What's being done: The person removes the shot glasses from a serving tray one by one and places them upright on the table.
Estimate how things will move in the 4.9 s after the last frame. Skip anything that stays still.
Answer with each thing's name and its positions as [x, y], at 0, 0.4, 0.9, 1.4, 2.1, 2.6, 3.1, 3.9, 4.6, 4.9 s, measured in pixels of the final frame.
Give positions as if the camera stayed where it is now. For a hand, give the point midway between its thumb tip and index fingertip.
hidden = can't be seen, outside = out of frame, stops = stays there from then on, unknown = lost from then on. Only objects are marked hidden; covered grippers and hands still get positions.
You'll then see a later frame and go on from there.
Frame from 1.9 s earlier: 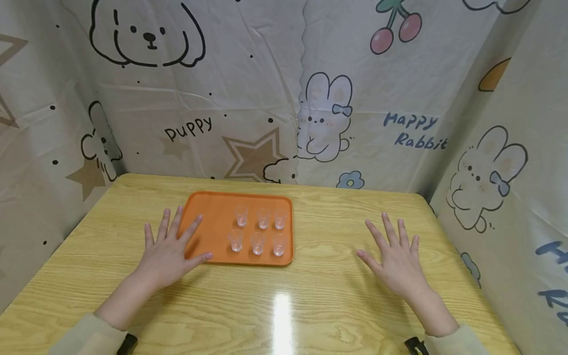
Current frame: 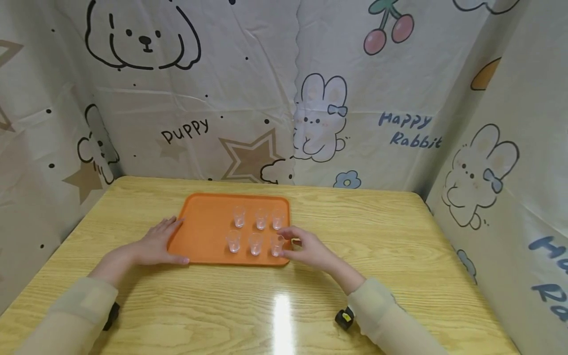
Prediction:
clear shot glass: [277, 247] [276, 246] [285, 243] [306, 224] [315, 210] stops
right hand: [278, 241] [275, 241] [284, 236] [304, 218] [314, 204] [314, 203] [319, 198] [312, 195] [276, 225] [263, 234]

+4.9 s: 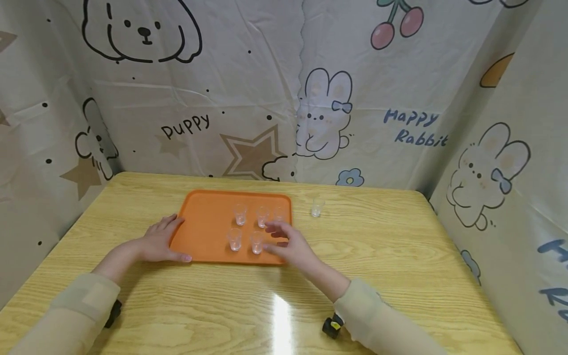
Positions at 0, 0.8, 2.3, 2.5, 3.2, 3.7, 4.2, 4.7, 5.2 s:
clear shot glass: [257, 244] [256, 243] [328, 203] [337, 198] [340, 209] [336, 209] stops
right hand: [265, 233] [255, 237] [325, 197] [334, 193] [339, 200] [336, 201] [340, 190] [329, 183] [297, 195]

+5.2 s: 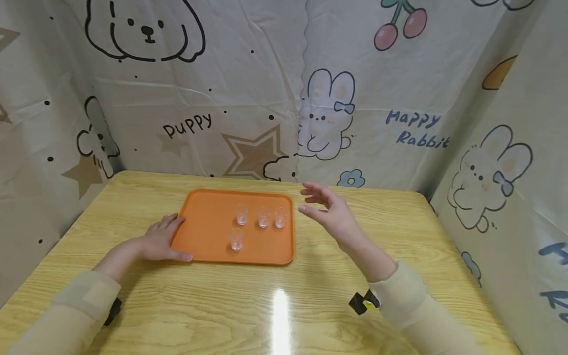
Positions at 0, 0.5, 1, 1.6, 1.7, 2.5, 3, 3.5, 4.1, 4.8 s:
clear shot glass: [236, 241] [236, 241] [236, 241] [236, 241] [235, 241] [267, 232] [308, 210] [352, 195] [363, 207] [358, 212]
right hand: [299, 195] [263, 221] [242, 235] [235, 237] [236, 237] [266, 228] [307, 206] [350, 190] [361, 201] [357, 206]

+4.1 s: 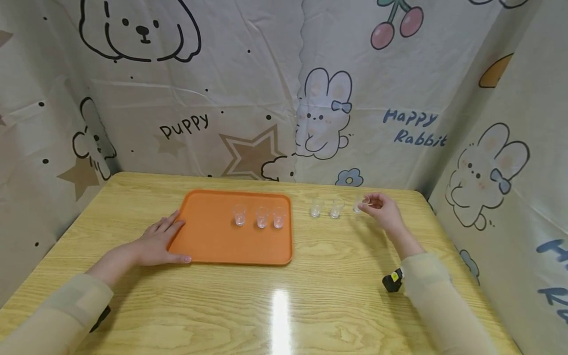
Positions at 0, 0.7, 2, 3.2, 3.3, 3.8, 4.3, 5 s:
clear shot glass: [278, 219] [278, 219] [278, 219] [278, 219] [278, 219] [279, 219] [286, 218] [315, 222]
right hand: [359, 200] [356, 205] [331, 189] [280, 212] [279, 212] [278, 213] [284, 212] [312, 217]

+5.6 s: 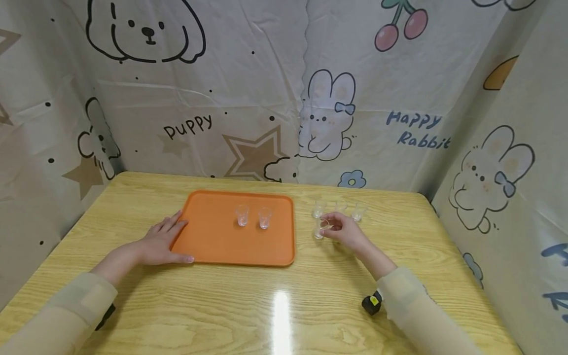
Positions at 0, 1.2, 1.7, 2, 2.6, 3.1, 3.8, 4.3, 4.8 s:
clear shot glass: [264, 220] [264, 220] [264, 220] [264, 220] [265, 220] [266, 218] [297, 199] [328, 202] [341, 220]
right hand: [319, 223] [307, 202] [283, 200] [272, 207] [264, 214] [266, 213] [297, 194] [328, 197] [342, 215]

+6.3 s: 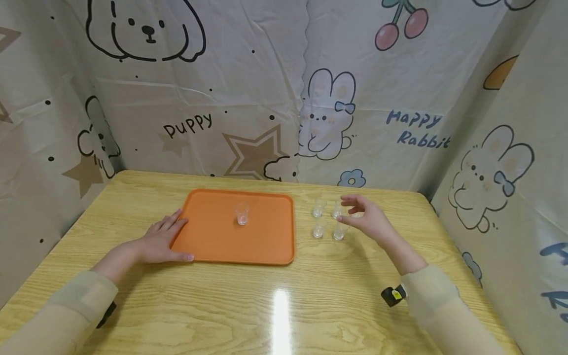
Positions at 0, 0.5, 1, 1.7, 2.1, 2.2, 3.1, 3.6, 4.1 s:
clear shot glass: [242, 215] [242, 215] [242, 215] [242, 215] [242, 215] [242, 215] [245, 215] [263, 208] [293, 199]
right hand: [337, 206] [318, 189] [289, 180] [250, 196] [245, 201] [244, 202] [243, 211] [258, 204] [290, 193]

